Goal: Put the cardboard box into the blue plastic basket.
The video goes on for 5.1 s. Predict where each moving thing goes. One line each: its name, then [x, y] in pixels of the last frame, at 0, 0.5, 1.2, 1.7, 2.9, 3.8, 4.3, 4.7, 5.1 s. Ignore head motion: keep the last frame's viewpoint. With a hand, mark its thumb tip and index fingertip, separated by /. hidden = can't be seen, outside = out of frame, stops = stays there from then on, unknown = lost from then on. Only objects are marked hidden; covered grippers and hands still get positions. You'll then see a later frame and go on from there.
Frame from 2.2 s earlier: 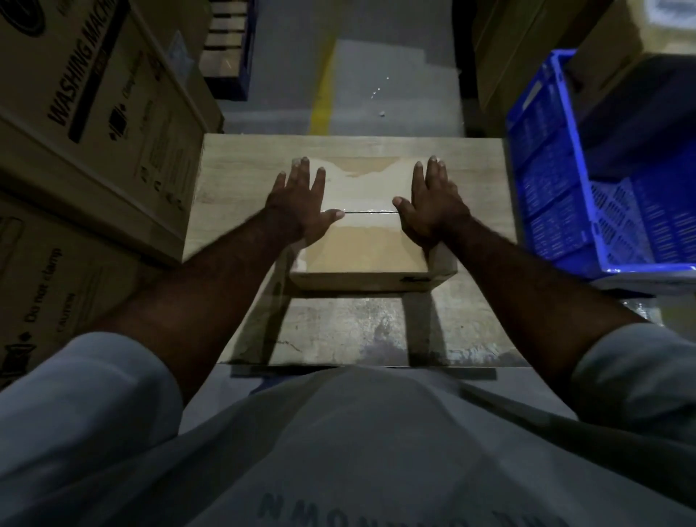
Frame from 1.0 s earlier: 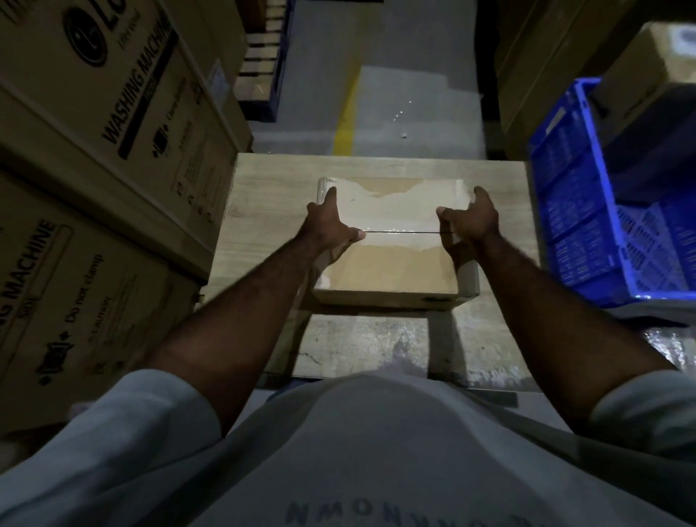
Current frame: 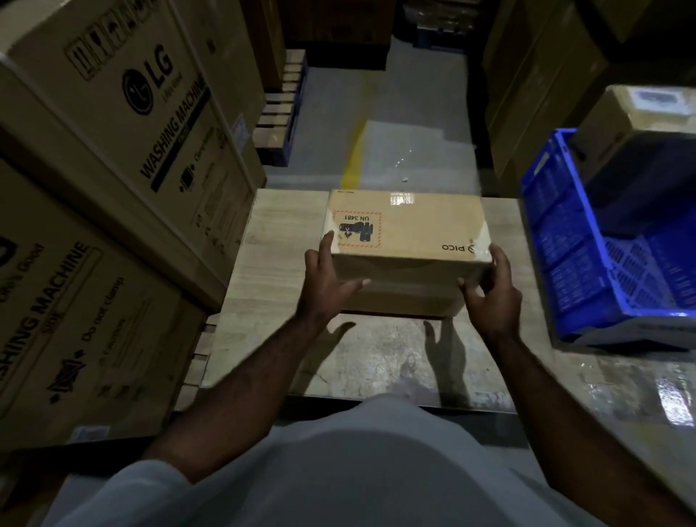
taped cardboard PICO box: [406, 249] [402, 259] [403, 259] [400, 257] [401, 255] [416, 246] [450, 257] stops
left hand: [367, 284]/[329, 235] [377, 302]/[347, 250] [384, 303]/[347, 255] [373, 234]/[344, 200] [352, 271]/[336, 262] [427, 303]/[456, 241] [413, 300]/[428, 239] [433, 306]/[433, 240] [452, 281]/[432, 229]
right hand: [460, 284]/[493, 246] [453, 310]/[463, 267] [448, 312]/[463, 270] [445, 239]/[464, 211] [441, 264]/[469, 241] [440, 316]/[459, 284] [483, 307]/[521, 256] [469, 313]/[492, 256] [462, 268]/[484, 234]

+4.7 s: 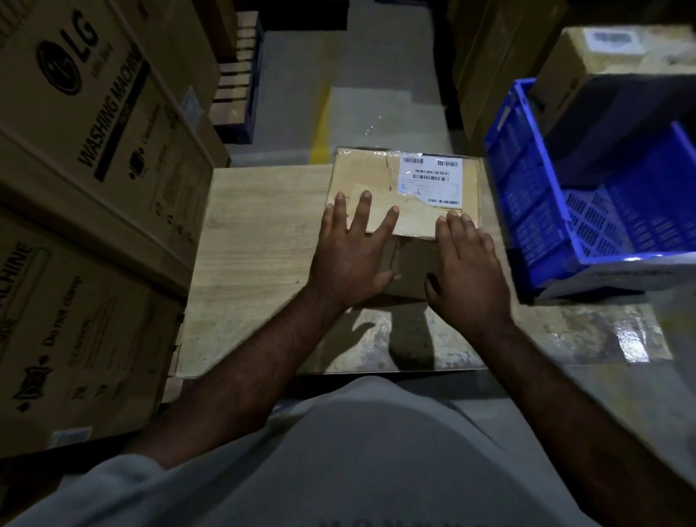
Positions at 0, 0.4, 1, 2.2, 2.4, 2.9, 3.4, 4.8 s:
taped cardboard PICO box: [402, 221] [404, 221] [403, 220] [395, 225] [386, 217] [330, 223] [348, 241] [349, 241]
left hand: [393, 274]/[387, 208] [407, 247]/[385, 196] [402, 189]/[375, 150] [374, 274]/[334, 249] [366, 260]/[313, 221] [353, 246]/[340, 193] [350, 291]/[339, 229] [345, 237]/[309, 187]
right hand: [429, 278]/[447, 219] [415, 233]/[436, 196] [420, 190]/[445, 157] [396, 219]/[420, 191] [400, 203]/[423, 174] [380, 270]/[415, 225] [419, 275]/[436, 228] [370, 219]/[397, 183]

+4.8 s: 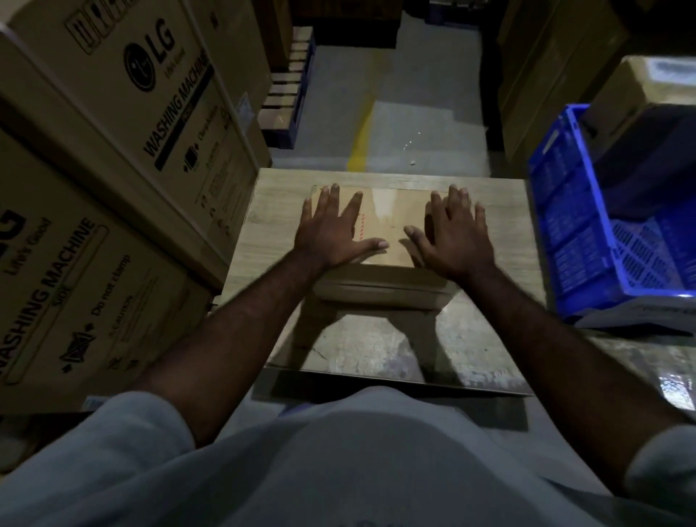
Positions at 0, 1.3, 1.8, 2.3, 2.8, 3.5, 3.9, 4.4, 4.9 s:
taped cardboard PICO box: [387, 246] [387, 241] [404, 246] [408, 257] [413, 260] [473, 184] [497, 165] [509, 163] [511, 162]
left hand: [385, 241]/[354, 190] [344, 267]/[315, 250] [341, 224]/[316, 217] [348, 258]/[332, 232] [344, 267]/[334, 269] [406, 194]/[402, 187] [432, 178]/[436, 170] [443, 190]/[446, 173] [443, 202]/[435, 176]
right hand: [410, 226]/[440, 194] [431, 277]/[457, 244] [464, 234]/[480, 215] [450, 262]/[469, 230] [467, 278]/[473, 261] [530, 195]/[539, 188] [559, 182]/[557, 180] [517, 204]/[523, 179] [508, 223]/[524, 178]

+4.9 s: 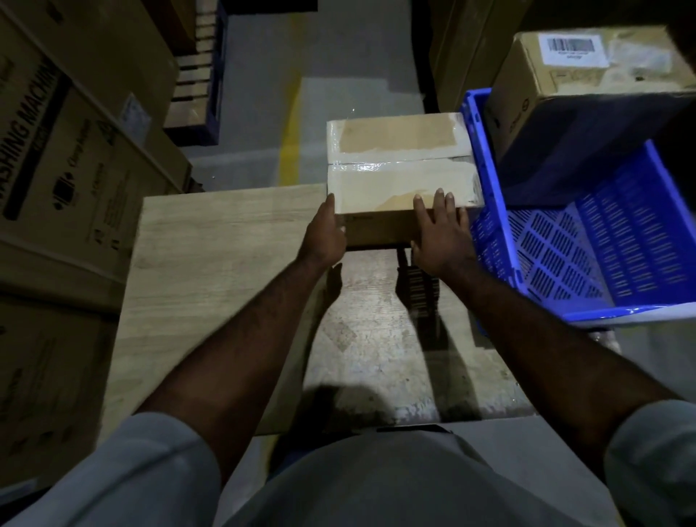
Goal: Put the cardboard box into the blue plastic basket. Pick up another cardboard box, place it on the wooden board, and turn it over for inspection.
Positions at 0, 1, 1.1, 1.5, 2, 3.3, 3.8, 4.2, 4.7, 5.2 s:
left hand: [339, 229]/[327, 197] [302, 398]/[302, 384] [298, 427]/[301, 414] outside outside outside outside outside outside outside
right hand: [412, 244]/[422, 192] [346, 409]/[348, 372] [347, 427]/[346, 391] outside/[330, 491] outside outside/[156, 515] outside/[178, 506] unknown

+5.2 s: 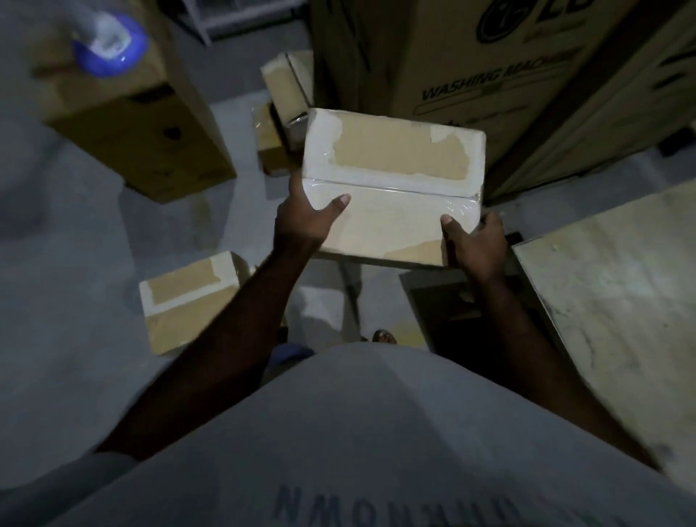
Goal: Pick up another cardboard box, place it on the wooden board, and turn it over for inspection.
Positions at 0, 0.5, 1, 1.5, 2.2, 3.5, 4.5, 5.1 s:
taped cardboard PICO box: [391, 188] [460, 225] [570, 324] outside outside outside outside outside
left hand: [348, 194]/[307, 177] [406, 200]/[382, 161] [536, 286]/[509, 230] outside/[649, 305] outside outside outside outside
right hand: [448, 216]/[471, 217] [497, 291]/[528, 300] [596, 413]/[625, 430] outside outside outside outside outside

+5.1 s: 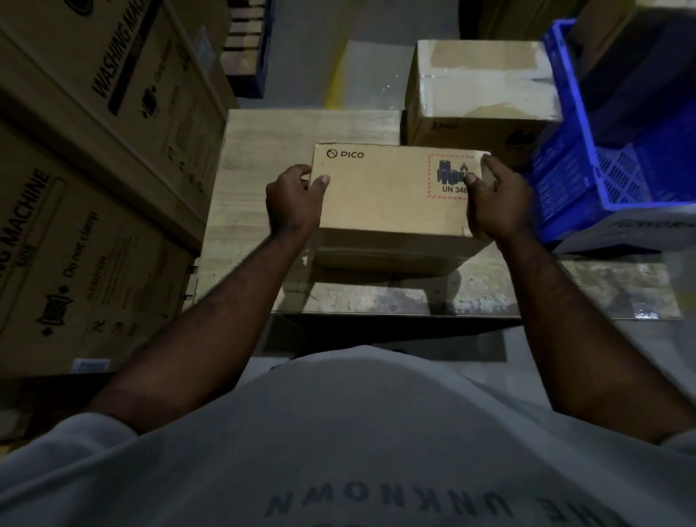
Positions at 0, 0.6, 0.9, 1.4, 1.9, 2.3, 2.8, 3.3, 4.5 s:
taped cardboard PICO box: [398, 206] [400, 208] [399, 200] [391, 217] [385, 231] [386, 230] [387, 224] [397, 206] [402, 206]
left hand: [323, 175]/[306, 167] [333, 235]/[326, 232] [330, 218]/[324, 229] [321, 203]/[308, 214] [322, 223]/[311, 222] [340, 282]/[311, 247] [338, 269]/[319, 242] [328, 192]/[311, 182] [340, 247]/[328, 256]
right hand: [468, 174]/[481, 156] [453, 244]/[469, 227] [457, 223]/[468, 213] [454, 213]/[468, 193] [445, 227]/[451, 218] [448, 258]/[458, 244] [438, 271]/[454, 246] [471, 191]/[475, 175] [451, 251]/[461, 239]

